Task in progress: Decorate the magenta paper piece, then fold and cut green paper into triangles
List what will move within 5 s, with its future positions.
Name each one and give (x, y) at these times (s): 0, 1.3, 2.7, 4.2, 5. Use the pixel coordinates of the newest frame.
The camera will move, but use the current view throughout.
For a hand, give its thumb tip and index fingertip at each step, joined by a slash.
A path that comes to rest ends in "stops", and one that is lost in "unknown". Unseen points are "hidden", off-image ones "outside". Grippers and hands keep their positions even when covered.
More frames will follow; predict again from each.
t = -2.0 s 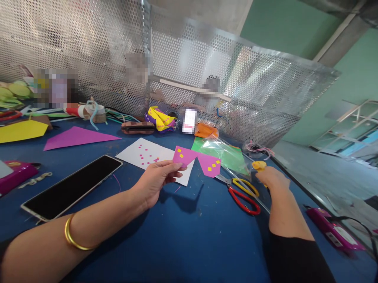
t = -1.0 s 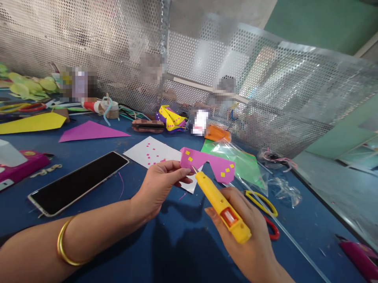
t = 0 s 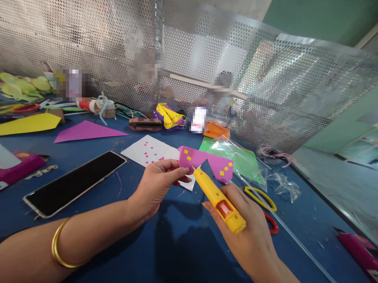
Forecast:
magenta paper glasses cutout with yellow squares: (207, 159) (207, 159) (206, 159) (190, 141) (180, 131)
yellow hot glue gun: (218, 199) (219, 200) (219, 201) (281, 176) (290, 182)
left hand: (193, 168)/(192, 169) (193, 168)/(193, 170) (193, 168)/(192, 170) (179, 149)/(176, 151) (170, 141)/(167, 143)
right hand: (208, 199)/(217, 207) (209, 199)/(220, 209) (210, 201)/(220, 210) (279, 178)/(286, 184) (182, 163)/(181, 163)

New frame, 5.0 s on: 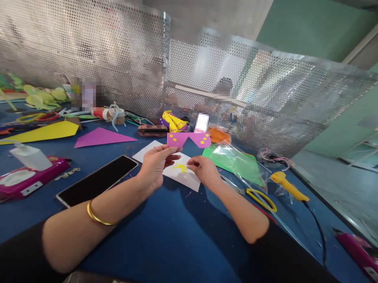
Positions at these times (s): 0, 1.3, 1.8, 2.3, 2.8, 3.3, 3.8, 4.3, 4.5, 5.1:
magenta paper glasses cutout with yellow squares: (188, 138) (192, 145) (207, 160) (207, 162) (211, 165) (210, 167) (206, 164) stops
small yellow paper square: hidden hidden (198, 176) (207, 169) (214, 166) (210, 168) hidden hidden hidden (203, 174)
left hand: (180, 146)/(177, 147) (184, 152)/(182, 155) (196, 169)/(195, 172) (198, 170)/(196, 173) (199, 173)/(199, 175) (202, 175)/(202, 179) (201, 173)/(201, 175) stops
right hand: (188, 166)/(187, 166) (195, 170)/(192, 170) (200, 177)/(201, 175) (210, 172)/(207, 168) (219, 164)/(216, 165) (213, 167)/(211, 170) (208, 171)/(206, 174) (204, 173)/(204, 174) (204, 173)/(203, 175) (209, 171)/(208, 171)

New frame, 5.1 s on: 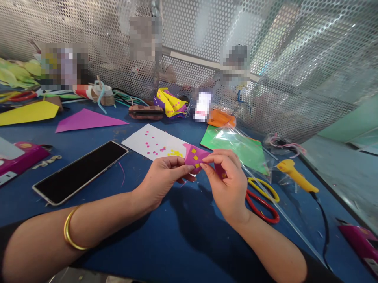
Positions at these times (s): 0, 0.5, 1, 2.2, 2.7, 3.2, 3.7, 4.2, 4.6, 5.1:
magenta paper glasses cutout with yellow squares: (201, 155) (200, 155) (201, 154) (202, 154) (201, 154) (202, 153) (206, 153) (206, 153) (206, 152) (213, 160)
right hand: (206, 162)/(203, 163) (199, 165)/(198, 163) (199, 164)/(200, 164) (202, 166)/(202, 162) (201, 165)/(200, 167) (209, 166)/(204, 163) (204, 172)/(195, 166) (206, 170)/(197, 164) (205, 171)/(195, 165) (218, 155)/(215, 154)

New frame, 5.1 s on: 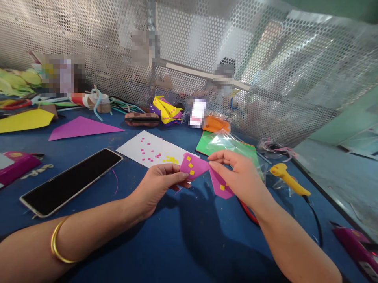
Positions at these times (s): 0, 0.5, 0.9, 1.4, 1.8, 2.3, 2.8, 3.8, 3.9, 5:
magenta paper glasses cutout with yellow squares: (207, 166) (204, 168) (204, 167) (205, 167) (209, 165) (206, 167) (205, 167) (213, 159) (213, 159) (205, 166)
small yellow paper square: (192, 173) (188, 174) (189, 175) (188, 174) (192, 170) (189, 172) (187, 173) (196, 161) (196, 162) (187, 171)
left hand: (192, 173)/(191, 178) (192, 173)/(189, 178) (192, 172)/(192, 177) (186, 164)/(190, 174) (181, 160)/(181, 163) (187, 165)/(185, 166) (185, 165)/(182, 169) (184, 162)/(183, 168) (182, 160)/(179, 172) (191, 171)/(193, 171)

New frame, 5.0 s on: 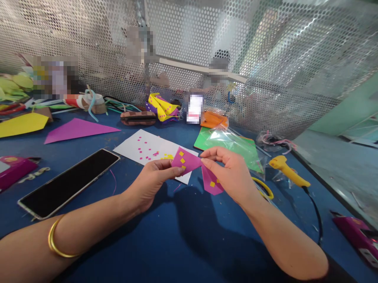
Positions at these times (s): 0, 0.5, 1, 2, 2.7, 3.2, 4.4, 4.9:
magenta paper glasses cutout with yellow squares: (201, 162) (205, 160) (185, 132) (184, 145) (185, 144) (184, 146) (185, 149) (187, 165)
small yellow paper square: (183, 167) (186, 165) (173, 146) hidden (172, 155) (171, 157) (172, 164) (179, 150)
left hand: (187, 168)/(189, 167) (184, 164)/(186, 169) (170, 146)/(172, 149) (178, 156)/(176, 157) (174, 151)/(176, 154) (167, 142)/(172, 150) (176, 149)/(174, 156) (183, 162)/(182, 166)
right hand: (202, 159)/(200, 158) (205, 156)/(203, 157) (214, 142)/(209, 148) (199, 157)/(197, 155) (201, 155)/(200, 154) (200, 156)/(199, 154) (202, 153)/(201, 156) (203, 158)/(194, 160)

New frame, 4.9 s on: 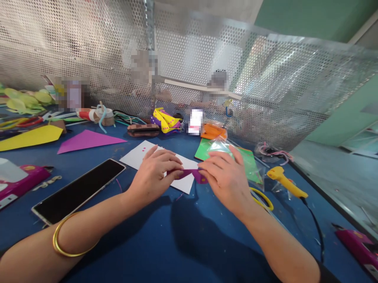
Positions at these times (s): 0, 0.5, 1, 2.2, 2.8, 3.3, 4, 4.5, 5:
magenta paper glasses cutout with yellow squares: (192, 173) (196, 150) (172, 109) (172, 104) stops
small yellow paper square: (182, 160) (187, 149) (171, 111) hidden hidden hidden hidden hidden hidden
clear plastic bag: (233, 153) (233, 153) (233, 153) (240, 153) (241, 148) (232, 147) (237, 150) hidden hidden
left hand: (186, 171)/(185, 175) (176, 163)/(175, 162) (189, 200)/(195, 200) (194, 190)/(189, 199) stops
right hand: (204, 168)/(197, 169) (208, 149)/(208, 154) (186, 111)/(185, 115) (235, 170)/(238, 166) (242, 159)/(243, 158) (233, 157)/(229, 158) (218, 165)/(217, 165) unknown

